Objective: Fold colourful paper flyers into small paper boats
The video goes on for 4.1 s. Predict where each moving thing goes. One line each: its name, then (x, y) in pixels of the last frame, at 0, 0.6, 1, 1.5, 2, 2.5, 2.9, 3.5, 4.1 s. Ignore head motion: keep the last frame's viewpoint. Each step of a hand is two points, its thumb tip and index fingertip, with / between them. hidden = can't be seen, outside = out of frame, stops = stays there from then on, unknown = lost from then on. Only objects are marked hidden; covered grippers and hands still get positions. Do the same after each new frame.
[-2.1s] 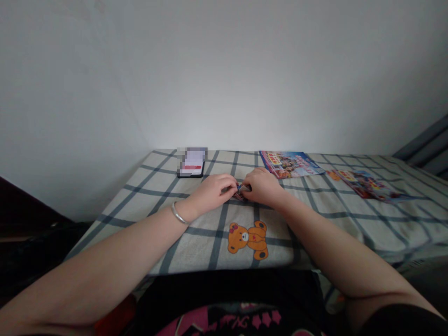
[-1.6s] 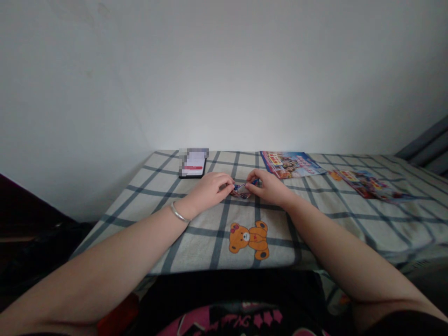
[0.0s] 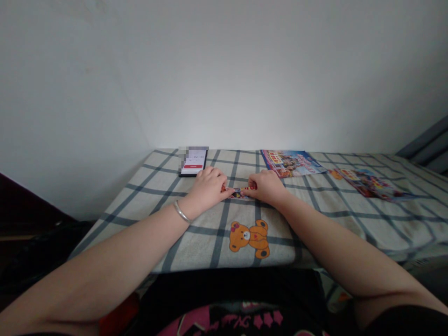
left hand: (233, 191)/(222, 189) (227, 187)/(225, 188) (224, 187)/(229, 188) (234, 189)/(234, 182) (231, 191)/(236, 191) (228, 193)/(237, 197) (231, 193)/(235, 196) (229, 191)/(234, 194) (225, 187)/(230, 185)
right hand: (242, 191)/(252, 189) (248, 190)/(252, 189) (253, 187)/(253, 188) (251, 178)/(250, 184) (254, 186)/(245, 188) (249, 195)/(240, 196) (246, 193)/(240, 196) (249, 191)/(242, 195) (245, 193)/(249, 186)

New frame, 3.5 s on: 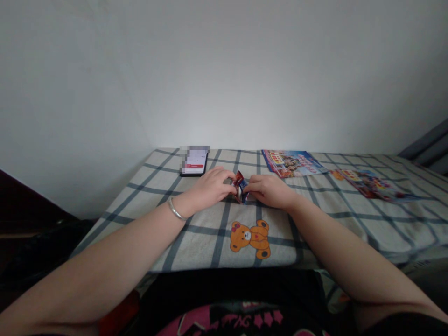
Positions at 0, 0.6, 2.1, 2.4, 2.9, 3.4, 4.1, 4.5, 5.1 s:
colourful folded paper boat: (241, 188) (242, 186) (229, 150) stops
colourful flyer with red-bordered white back: (294, 163) (294, 163) (294, 163) (294, 163) (294, 163) (294, 163) (294, 159) (288, 161) (242, 178)
left hand: (230, 191)/(235, 193) (226, 187)/(231, 184) (229, 192)/(233, 190) (229, 192)/(233, 190) (229, 193)/(234, 190) (230, 192)/(234, 190) (230, 193)/(235, 190) (230, 192)/(235, 188) (231, 187)/(235, 181)
right hand: (250, 191)/(243, 195) (246, 193)/(250, 186) (243, 150)/(241, 149) (243, 147)/(241, 147) (247, 148)/(245, 142) (263, 168)/(268, 155) (276, 174)/(282, 172) (271, 171)/(273, 175) (251, 199)/(247, 202)

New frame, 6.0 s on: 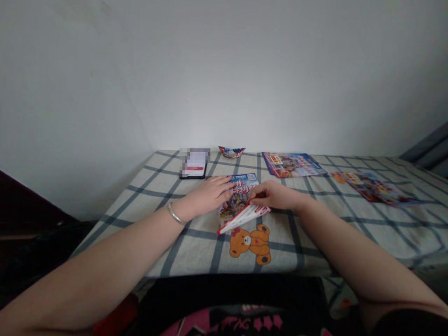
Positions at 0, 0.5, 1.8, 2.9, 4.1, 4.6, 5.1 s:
left hand: (233, 191)/(236, 185) (230, 184)/(237, 183) (232, 198)/(236, 183) (230, 196)/(234, 174) (227, 186)/(233, 179) (226, 187)/(231, 181) (226, 186)/(228, 183)
right hand: (250, 204)/(251, 208) (249, 193)/(248, 196) (251, 196)/(247, 179) (258, 196)/(249, 180) (257, 198)/(250, 187) (257, 188)/(255, 186) (262, 191)/(257, 184)

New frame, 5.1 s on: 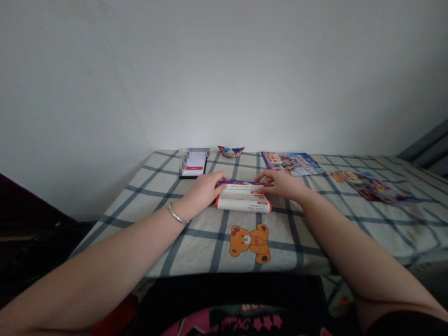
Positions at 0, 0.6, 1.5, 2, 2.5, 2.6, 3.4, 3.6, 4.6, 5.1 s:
right hand: (261, 190)/(257, 183) (263, 188)/(261, 186) (261, 186)/(259, 181) (261, 184)/(259, 180) (260, 184)/(260, 182) (260, 184)/(260, 182) (258, 182)/(257, 182) (258, 182)/(256, 181) (258, 182)/(253, 182) (254, 186)/(253, 183)

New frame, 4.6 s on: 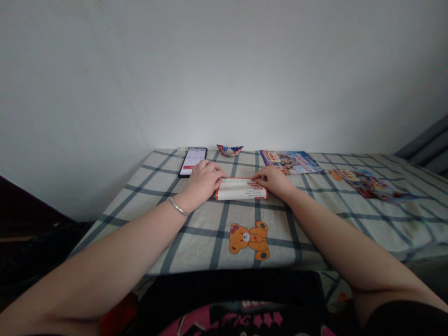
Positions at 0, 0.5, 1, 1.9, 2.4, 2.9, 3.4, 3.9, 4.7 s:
left hand: (222, 180)/(225, 179) (224, 183)/(225, 187) (225, 189)/(220, 190) (238, 203)/(227, 190) (234, 202)/(226, 187) (227, 204)/(225, 185) (226, 204)/(226, 185) (229, 194)/(233, 191) (228, 193)/(232, 195)
right hand: (257, 180)/(252, 181) (253, 185)/(251, 181) (250, 195)/(252, 183) (244, 203)/(252, 183) (253, 207)/(250, 183) (258, 206)/(251, 182) (262, 206)/(252, 182) (251, 195)/(244, 195) (250, 192)/(247, 196)

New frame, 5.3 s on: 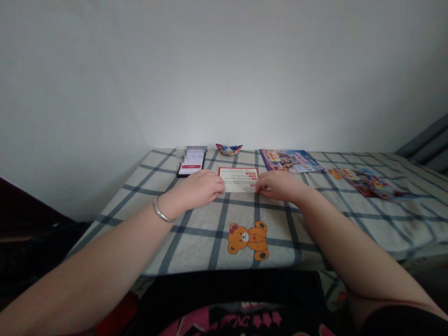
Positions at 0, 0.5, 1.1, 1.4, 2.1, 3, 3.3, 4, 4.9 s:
left hand: (219, 191)/(221, 196) (214, 192)/(217, 195) (221, 191)/(221, 191) (226, 192)/(229, 189) (230, 188)/(228, 191) (231, 184)/(229, 187) (225, 178)/(224, 181) (221, 173)/(220, 176) (224, 187)/(226, 189)
right hand: (263, 191)/(258, 196) (270, 191)/(265, 195) (259, 190)/(257, 188) (248, 193)/(245, 189) (250, 188)/(247, 188) (251, 186)/(248, 186) (258, 180)/(255, 180) (258, 179)/(254, 175) (243, 190)/(242, 191)

